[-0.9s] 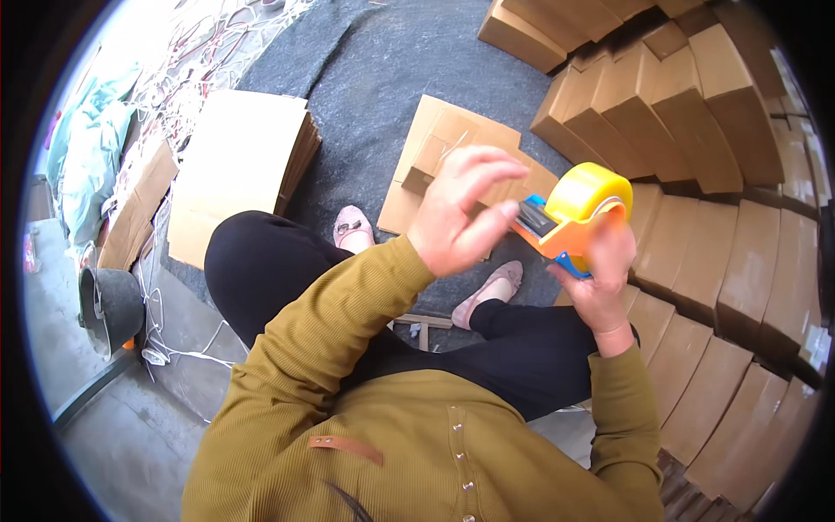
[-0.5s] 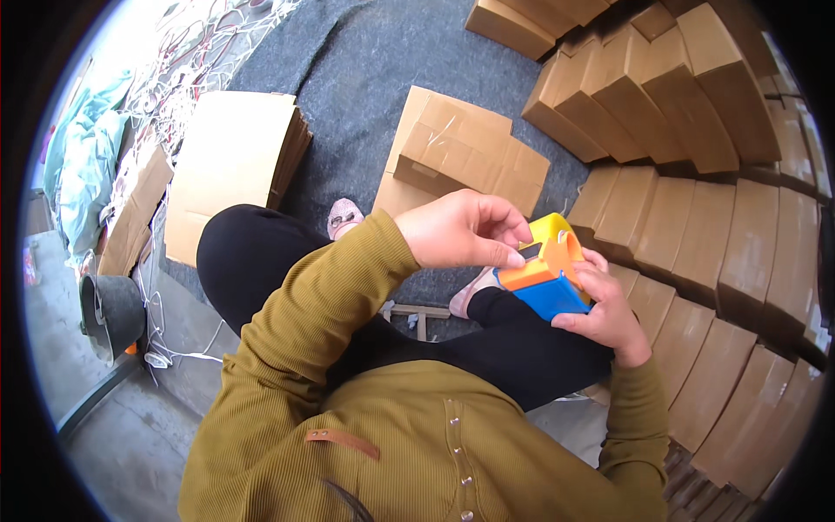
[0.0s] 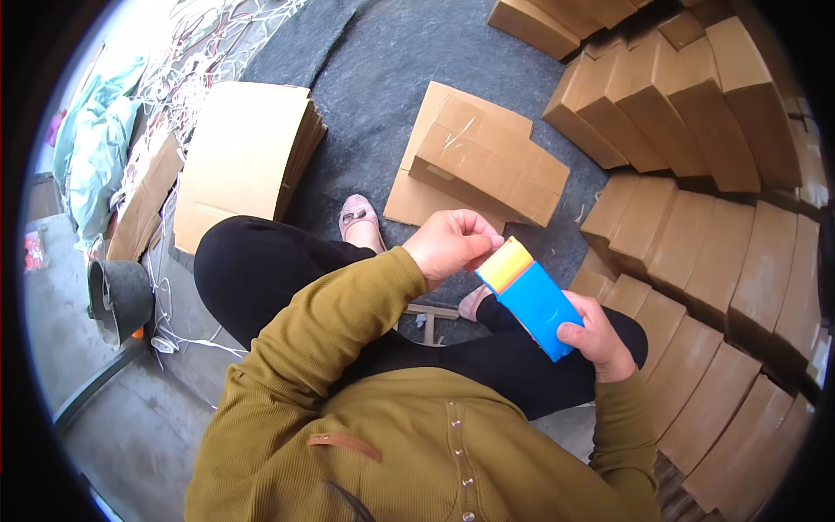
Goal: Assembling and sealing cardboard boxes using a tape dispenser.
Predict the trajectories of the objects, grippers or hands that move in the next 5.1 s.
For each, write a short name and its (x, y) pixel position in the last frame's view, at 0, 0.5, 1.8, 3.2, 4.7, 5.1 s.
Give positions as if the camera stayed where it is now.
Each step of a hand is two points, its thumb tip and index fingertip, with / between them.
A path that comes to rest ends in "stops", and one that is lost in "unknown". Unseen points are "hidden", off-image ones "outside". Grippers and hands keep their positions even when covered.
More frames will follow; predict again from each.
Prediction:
blue and orange tape dispenser with yellow tape roll: (530, 298) (566, 245) (498, 152) (492, 147) (545, 187) (607, 244)
left hand: (499, 240)/(495, 244) (444, 129)/(435, 136) (439, 135)/(436, 139) (457, 122)/(432, 118) (499, 214)/(487, 161) (495, 212)/(486, 160)
right hand: (555, 330)/(541, 312) (605, 252)/(576, 257) (503, 137)/(521, 160) (493, 137)/(510, 164) (548, 183)/(561, 199) (621, 248)/(619, 260)

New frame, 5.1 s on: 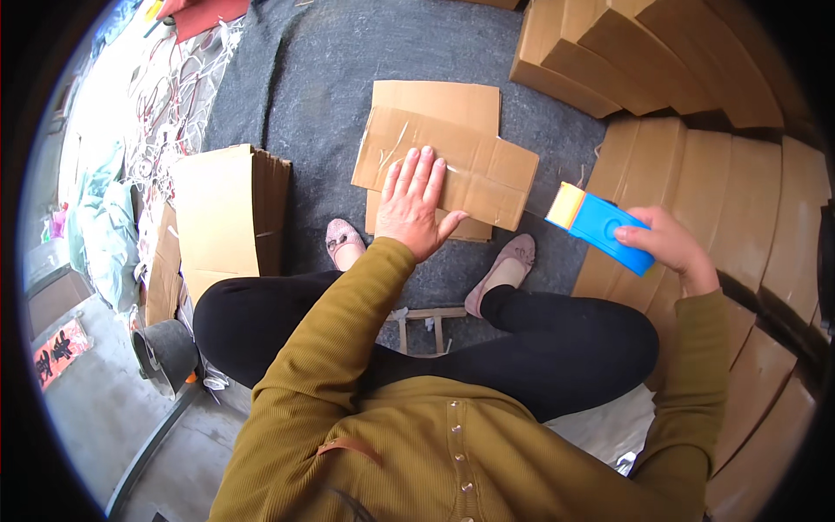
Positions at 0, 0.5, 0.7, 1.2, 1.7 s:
blue and orange tape dispenser with yellow tape roll: (600, 227) (591, 224) (584, 223) (568, 216) (602, 234)
left hand: (465, 213)/(440, 159) (459, 215)/(443, 166) (457, 215)/(440, 166) (521, 233)/(534, 168) (507, 208)/(523, 172)
right hand: (615, 232)/(619, 242) (606, 229)/(609, 237) (594, 224)/(599, 232) (574, 219)/(583, 222) (615, 243)/(618, 246)

